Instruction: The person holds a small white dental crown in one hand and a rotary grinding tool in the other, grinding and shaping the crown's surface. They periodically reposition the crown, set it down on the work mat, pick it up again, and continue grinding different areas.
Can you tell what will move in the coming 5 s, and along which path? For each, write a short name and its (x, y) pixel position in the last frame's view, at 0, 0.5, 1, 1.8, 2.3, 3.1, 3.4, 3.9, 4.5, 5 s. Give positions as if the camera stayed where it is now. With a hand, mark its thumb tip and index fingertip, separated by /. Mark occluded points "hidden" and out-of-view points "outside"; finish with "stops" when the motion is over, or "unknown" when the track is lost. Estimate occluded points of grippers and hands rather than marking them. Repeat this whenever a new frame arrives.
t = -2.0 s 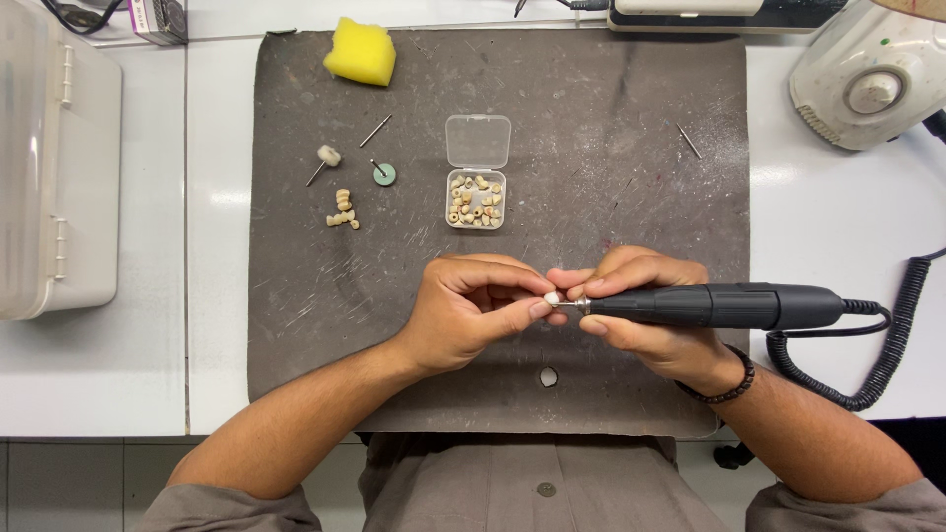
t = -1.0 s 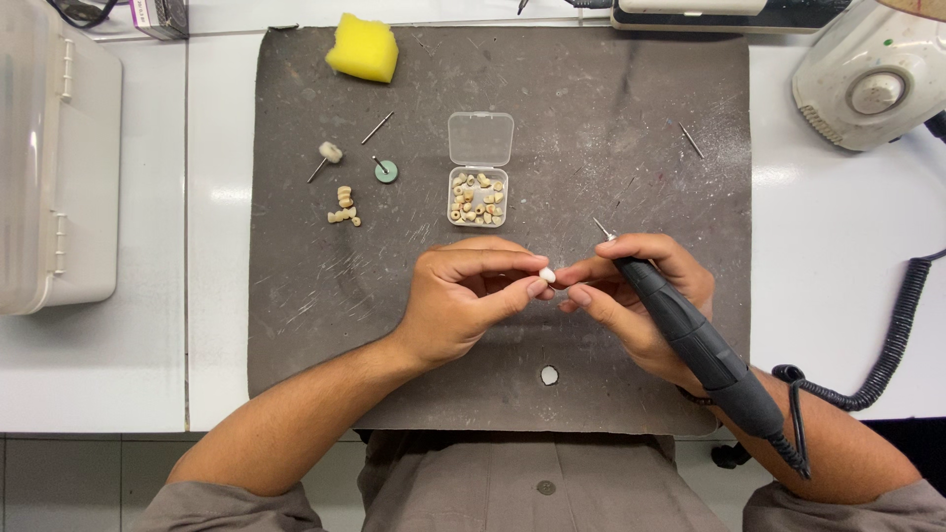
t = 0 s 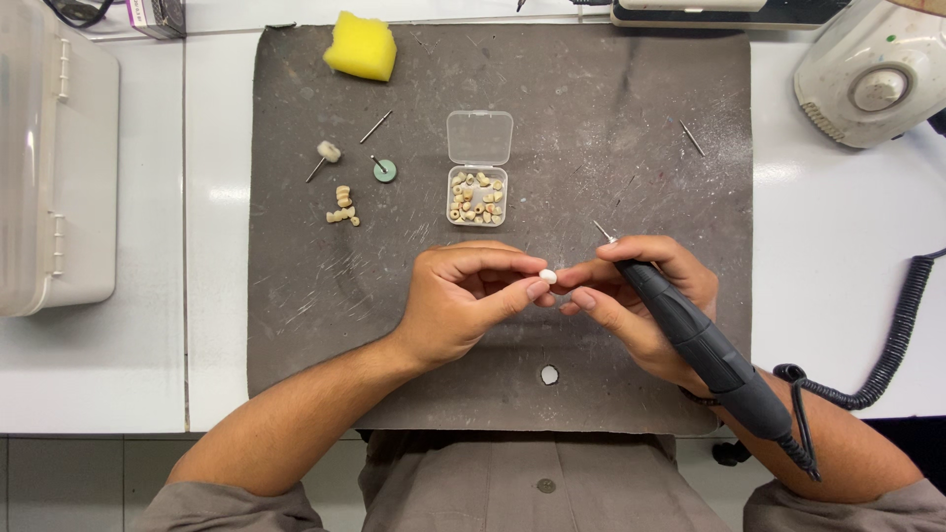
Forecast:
small white dental crown: (548, 275) (550, 277) (551, 278) (550, 282) (551, 281) (552, 281) (552, 283) (552, 290) (557, 300) (554, 299)
black corded rotary grinding tool: (702, 346) (703, 344) (702, 342) (698, 340) (696, 341) (697, 341) (696, 341) (744, 332) (711, 366) (706, 371)
left hand: (533, 288)/(542, 270) (534, 287)/(545, 272) (537, 290)/(545, 276) (536, 291)/(546, 272) (538, 292)/(546, 278) (538, 293)/(548, 276) (537, 295)/(547, 275) (538, 300)/(549, 283) stops
right hand: (588, 293)/(601, 249) (589, 292)/(603, 248) (589, 290)/(603, 247) (583, 289)/(602, 244) (582, 291)/(599, 244) (583, 290)/(600, 243) (581, 291)/(599, 246) (633, 303)/(610, 274) (583, 323)/(596, 298) (577, 332)/(585, 305)

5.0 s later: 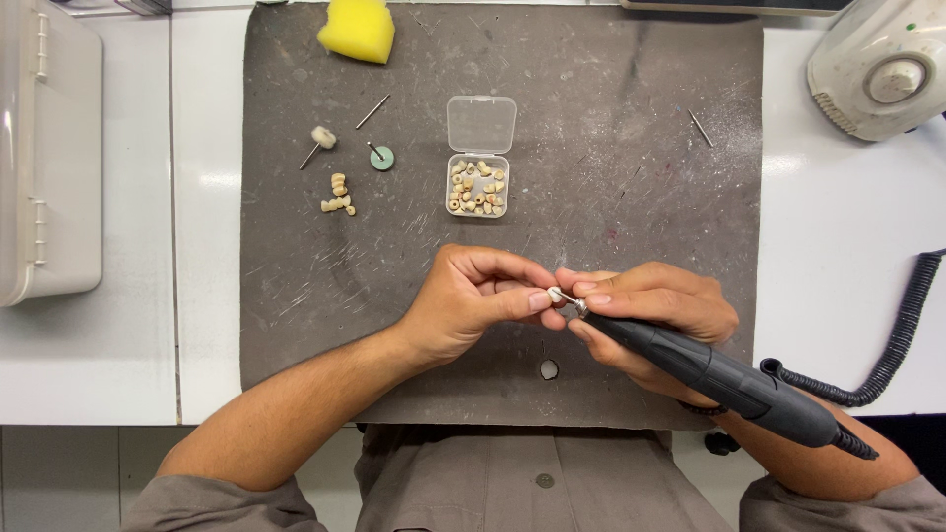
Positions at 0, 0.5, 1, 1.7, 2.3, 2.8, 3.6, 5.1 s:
black corded rotary grinding tool: (709, 371) (707, 374) (703, 377) (705, 379) (705, 379) (704, 379) (690, 354) (693, 359)
right hand: (578, 328)/(587, 302) (577, 325)/(587, 298) (573, 322)/(585, 301) (573, 327)/(584, 304) (575, 327)/(586, 304) (572, 325)/(583, 302) (580, 299)/(601, 250) (579, 299)/(602, 255)

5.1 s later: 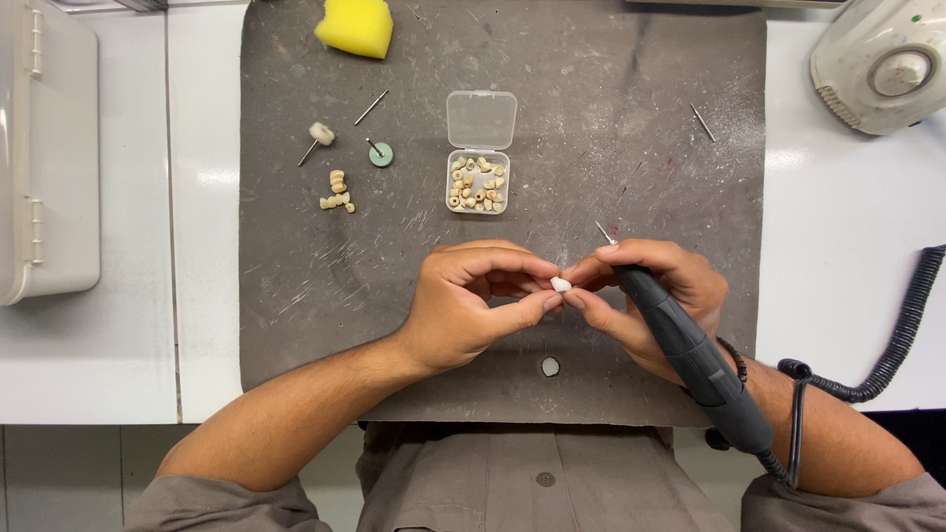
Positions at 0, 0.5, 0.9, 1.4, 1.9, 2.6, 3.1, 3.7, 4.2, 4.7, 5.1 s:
black corded rotary grinding tool: (693, 355) (693, 357) (694, 356) (695, 358) (696, 360) (694, 362) (687, 360) (676, 362) stops
left hand: (546, 300)/(554, 276) (547, 304)/(556, 279) (547, 304)/(556, 281) (549, 304)/(558, 282) (549, 306)/(559, 281) (549, 303)/(559, 284) (545, 294)/(558, 274) (552, 286)/(580, 258) (545, 281)/(563, 263) (526, 277)/(561, 265) (534, 277)/(561, 267)

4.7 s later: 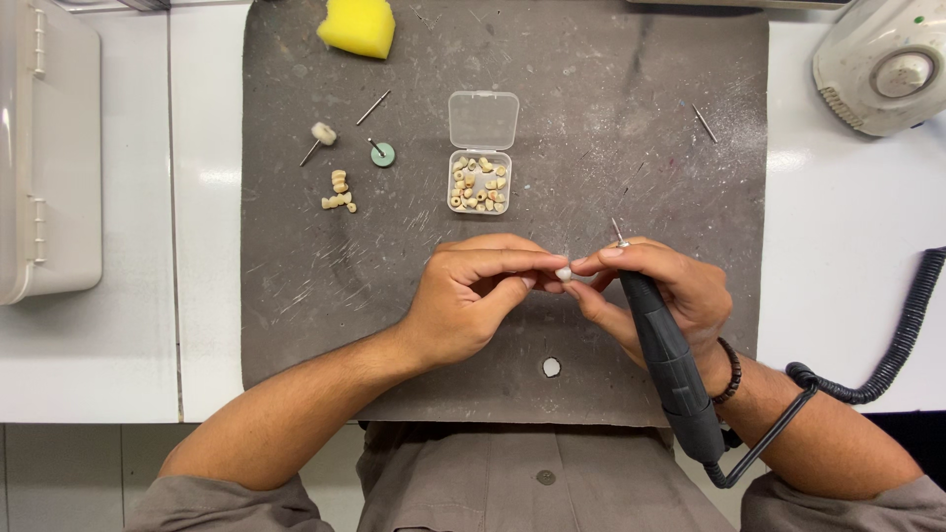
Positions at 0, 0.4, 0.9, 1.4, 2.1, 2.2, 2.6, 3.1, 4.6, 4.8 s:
small white dental crown: (563, 273) (562, 275) (562, 283) (562, 278) (562, 267) (560, 267) (558, 268) (560, 269) (554, 269) (559, 252)
black corded rotary grinding tool: (673, 364) (671, 365) (680, 344) (688, 340) (693, 326) (696, 322) (701, 317) (689, 334) (677, 331) (677, 316)
left hand: (527, 277)/(562, 265) (534, 277)/(561, 267) (552, 303)/(562, 284) (554, 293)/(555, 275) (549, 282)/(550, 264) (547, 280)/(548, 259) (548, 282)/(550, 262) (546, 280)/(550, 263) (545, 275)/(552, 261) (545, 273)/(556, 244)
right hand: (578, 293)/(604, 250) (577, 295)/(598, 251) (574, 282)/(582, 247) (577, 286)/(582, 253) (583, 276)/(586, 241) (583, 274)/(586, 239) (583, 275)/(585, 237) (583, 274)/(585, 240) (573, 282)/(580, 235) (574, 265)/(583, 219)

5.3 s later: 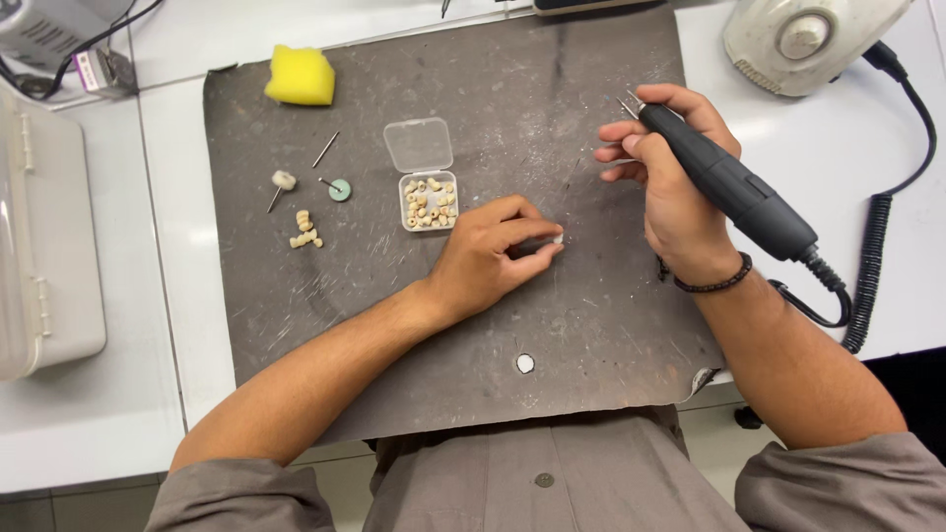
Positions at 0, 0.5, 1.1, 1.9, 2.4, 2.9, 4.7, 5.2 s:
small white dental crown: (559, 239) (548, 271) (542, 296) (543, 296) (539, 292) (540, 287) (551, 278) (548, 275)
black corded rotary grinding tool: (724, 177) (694, 216) (707, 242) (711, 242) (713, 240) (715, 239) hidden hidden
left hand: (557, 249)/(558, 229) (546, 283)/(547, 265) (540, 308)/(542, 289) (541, 308)/(542, 290) (537, 308)/(545, 254) (535, 304)/(540, 234) (548, 291)/(552, 252) (544, 286)/(547, 250)
right hand: (642, 135)/(643, 92) (609, 162)/(608, 139) (609, 198)/(606, 175) stops

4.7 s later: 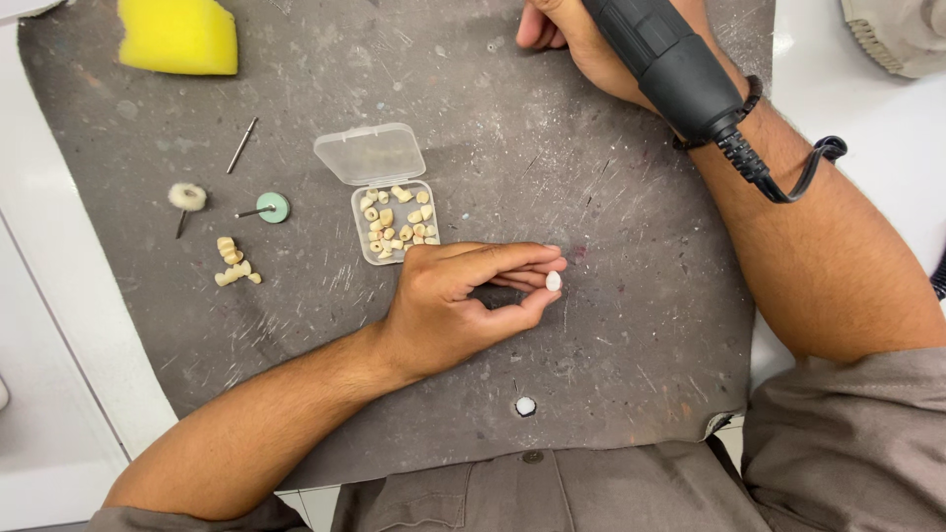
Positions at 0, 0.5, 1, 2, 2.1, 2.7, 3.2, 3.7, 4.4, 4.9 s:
small white dental crown: (553, 281) (550, 277) (546, 232) (546, 214) (544, 215) (529, 197) (527, 197) (525, 194) (534, 211) (534, 213)
black corded rotary grinding tool: hidden hidden outside (822, 94) (815, 97) (797, 103) (793, 104) (791, 105) (790, 107) (784, 139)
left hand: (548, 294)/(556, 249) (544, 288)/(550, 246) (539, 246)/(545, 196) (539, 228)/(547, 189) (537, 228)/(545, 189) (525, 214)/(529, 180) (524, 210)/(527, 180) (520, 209)/(527, 184) (530, 225)/(530, 171) (532, 227)/(536, 207)

